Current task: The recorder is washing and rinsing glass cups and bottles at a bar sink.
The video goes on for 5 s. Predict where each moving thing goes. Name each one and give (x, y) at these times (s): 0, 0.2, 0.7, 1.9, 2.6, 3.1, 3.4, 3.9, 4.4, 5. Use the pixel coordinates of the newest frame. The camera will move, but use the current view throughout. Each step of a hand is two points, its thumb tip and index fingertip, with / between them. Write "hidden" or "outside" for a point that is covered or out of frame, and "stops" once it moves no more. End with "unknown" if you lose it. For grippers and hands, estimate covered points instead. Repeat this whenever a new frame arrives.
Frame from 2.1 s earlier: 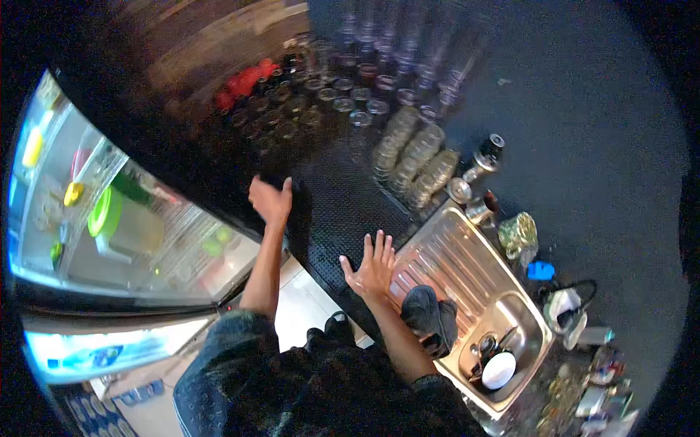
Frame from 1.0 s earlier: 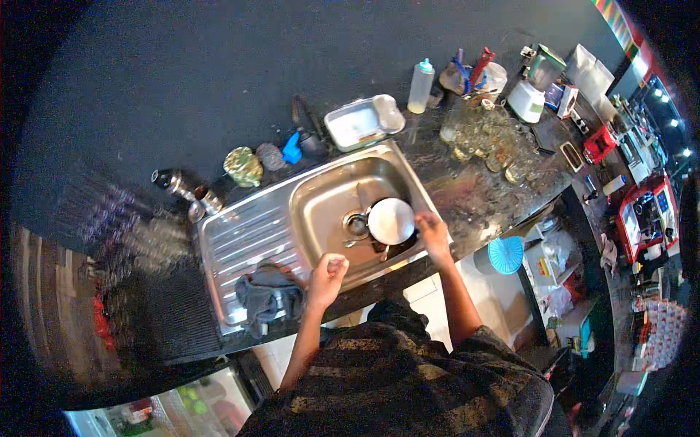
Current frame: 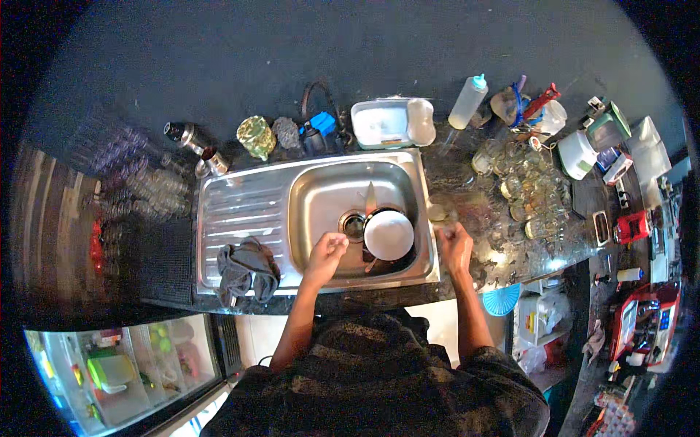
clear glass mug: (443, 214) (398, 226) (380, 219) (319, 203) (336, 208) (338, 212) (336, 215) (340, 206) (337, 214) (339, 212)
left hand: (347, 243)/(345, 240) (333, 244)/(332, 241) (335, 251)/(326, 246) (339, 216)/(318, 198) (326, 239)/(325, 239) (343, 251)/(327, 231) (346, 255)/(326, 230) (347, 251)/(323, 229) (331, 201)/(341, 203) (326, 192)/(348, 195)
right hand: (441, 230)/(450, 237) (410, 245)/(417, 240) (379, 229)/(387, 226) (328, 185)/(332, 181) (347, 207)/(353, 212) (351, 207)/(355, 211) (351, 203)/(353, 209) (354, 200)/(358, 204) (343, 196)/(346, 209) (348, 196)/(346, 186)

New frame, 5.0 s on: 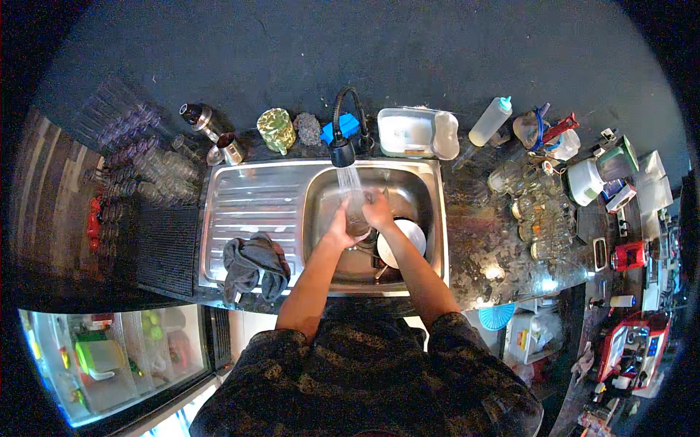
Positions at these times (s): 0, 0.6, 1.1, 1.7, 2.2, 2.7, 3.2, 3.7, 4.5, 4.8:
clear glass mug: (358, 216) (360, 210) (357, 219) (356, 222) (353, 235) (351, 239) (361, 249) (363, 249) (367, 223) (366, 230)
gray-white dishwashing cloth: (445, 135) (445, 135) (445, 135) (445, 135) (445, 135) (445, 135) (445, 125) (409, 122) (400, 210) (383, 227)
black gooseneck faucet: (343, 130) (343, 130) (343, 130) (348, 137) (359, 127) (351, 125) stops
left hand: (344, 194)/(366, 200) (353, 191)/(367, 194) (354, 201)/(356, 204) (368, 219)/(357, 214) (342, 217)/(361, 225) (343, 222)/(361, 230) (364, 243)/(371, 246) (358, 240)/(367, 240) (357, 230)/(354, 217) (356, 221)/(353, 216)
right hand: (365, 200)/(363, 191) (376, 198)/(375, 197) (354, 198)/(356, 189) (351, 161)/(348, 153) (357, 148)/(362, 136) (372, 171)/(383, 158) (430, 136)/(455, 129) (406, 131)/(401, 124) (394, 218)/(397, 200) (387, 245)/(379, 232)

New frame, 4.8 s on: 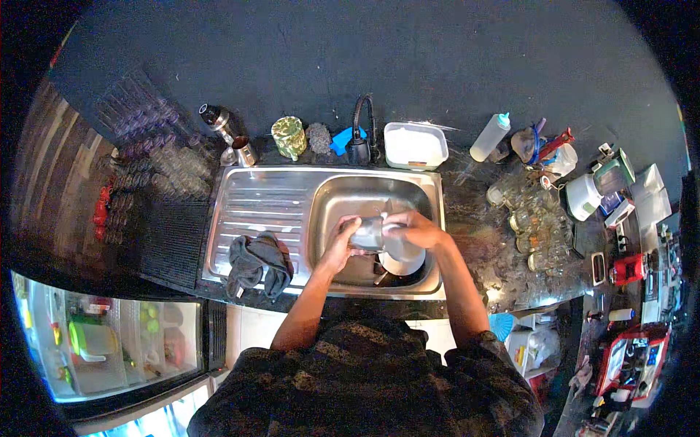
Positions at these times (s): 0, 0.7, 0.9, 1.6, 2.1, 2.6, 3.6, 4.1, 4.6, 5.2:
clear glass mug: (369, 233) (366, 234) (367, 229) (360, 220) (354, 224) (366, 236) (352, 248) (359, 245) (361, 234) (353, 246)
gray-white dishwashing cloth: (385, 231) (386, 236) (392, 231) (377, 233) (377, 236) (388, 245) (377, 235) (381, 230) (375, 231) (378, 226)
left hand: (360, 223)/(357, 219) (356, 211)/(359, 214) (355, 215)/(359, 214) (356, 206)/(351, 199) (350, 209)/(350, 201) (371, 257)/(367, 218) (355, 238)/(370, 255) (355, 222)/(376, 238) (373, 252)/(366, 218) (339, 227)/(372, 240)
right hand: (388, 247)/(381, 235) (393, 245)/(373, 233) (397, 227)/(386, 219) (378, 236)/(368, 224) (378, 229)/(367, 228) (386, 233)/(377, 225) (378, 231)/(367, 228) (377, 230)/(372, 226) (376, 234)/(369, 225) (377, 233)/(367, 222)

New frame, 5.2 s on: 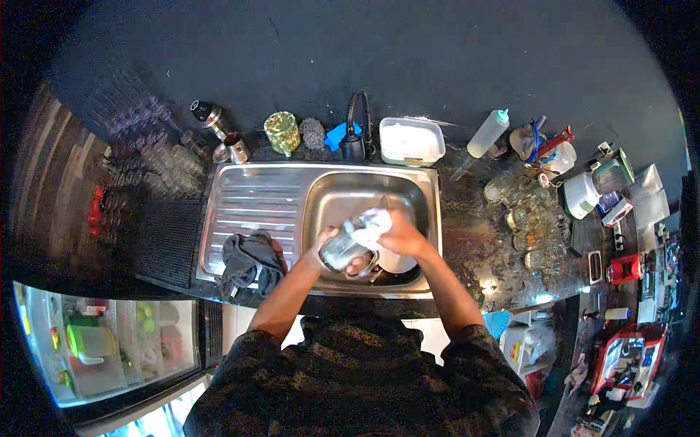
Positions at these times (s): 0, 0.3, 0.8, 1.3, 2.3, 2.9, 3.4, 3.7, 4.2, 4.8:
clear glass mug: (347, 246) (349, 237) (364, 222) (368, 221) (373, 221) (377, 220) (376, 222) (364, 217) (362, 225) (368, 214)
gray-white dishwashing cloth: (373, 225) (408, 192) (380, 217) (384, 213) (404, 206) (395, 202) (396, 198) (383, 224) (394, 212) (405, 206)
left hand: (333, 226)/(367, 240) (352, 243)/(365, 233) (374, 240)/(362, 209) (363, 244)/(361, 210) (387, 229)/(378, 209) (365, 198)/(384, 205) (361, 201)/(385, 207) (353, 200)/(377, 206) (352, 205)/(368, 205) (364, 207)/(368, 199)
right hand: (372, 232)/(361, 221) (406, 205)/(407, 193) (379, 235)/(383, 225) (379, 240)/(387, 227) (402, 222)/(398, 210) (383, 231)/(392, 203) (387, 217)/(406, 187) (381, 236)/(391, 209) (387, 234)/(399, 205) (401, 218)/(407, 201)

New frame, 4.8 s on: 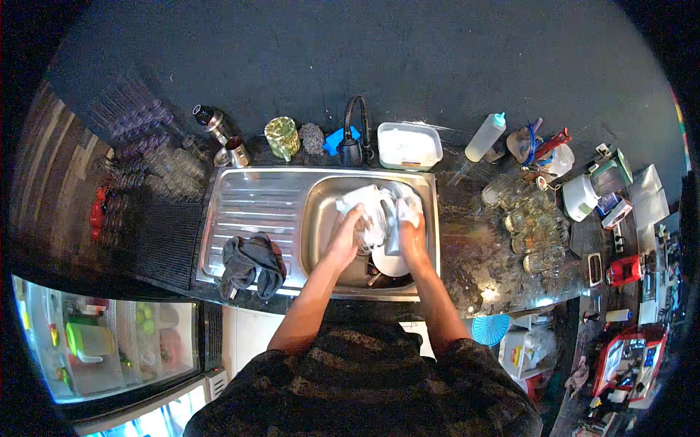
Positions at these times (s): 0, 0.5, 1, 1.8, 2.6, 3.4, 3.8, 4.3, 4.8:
gray-white dishwashing cloth: (402, 209) (375, 230) (371, 236) (398, 207) (389, 233) (373, 239) (374, 227) (379, 252) (383, 254)
left hand: (361, 209)/(366, 202) (345, 206)/(369, 207) (349, 204)/(371, 202) (357, 210)/(368, 208) (340, 197)/(356, 196) (353, 204)/(380, 206) (351, 205)/(369, 201) (382, 223)/(355, 194) (378, 225)/(359, 200)
right hand: (398, 221)/(404, 204) (375, 247)/(369, 227) (374, 250)/(373, 231) (389, 228)/(395, 199) (391, 226)/(388, 212) (377, 248)/(370, 233) (378, 238)/(383, 213) (387, 225)/(370, 218) (391, 233)/(370, 226)

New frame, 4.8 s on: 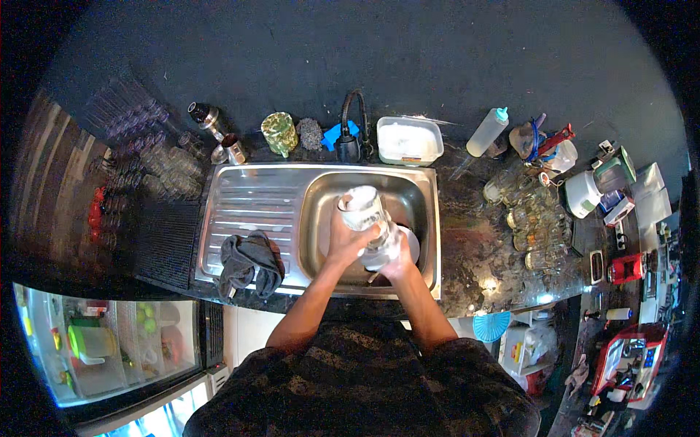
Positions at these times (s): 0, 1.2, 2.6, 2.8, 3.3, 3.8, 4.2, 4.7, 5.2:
clear glass mug: (364, 216) (328, 236) (310, 245) (308, 242) (309, 247) (309, 253) (339, 227) (376, 197) (374, 210)
gray-white dishwashing cloth: (383, 251) (451, 130) (442, 143) stops
left hand: (377, 224)/(357, 197) (332, 231)/(325, 220) (310, 241)/(307, 230) (310, 242)/(308, 232) (309, 243)/(307, 234) (312, 248)/(310, 241) (336, 219)/(342, 215) (358, 165)/(383, 180) (356, 182)/(363, 186)
right hand: (391, 230)/(369, 223) (445, 136)/(453, 125) (349, 220)/(347, 210) (351, 236)/(346, 228) (344, 177)/(335, 178) (344, 180)/(334, 183) (359, 203)/(353, 204) (375, 190)/(374, 188) (370, 210)/(376, 202)

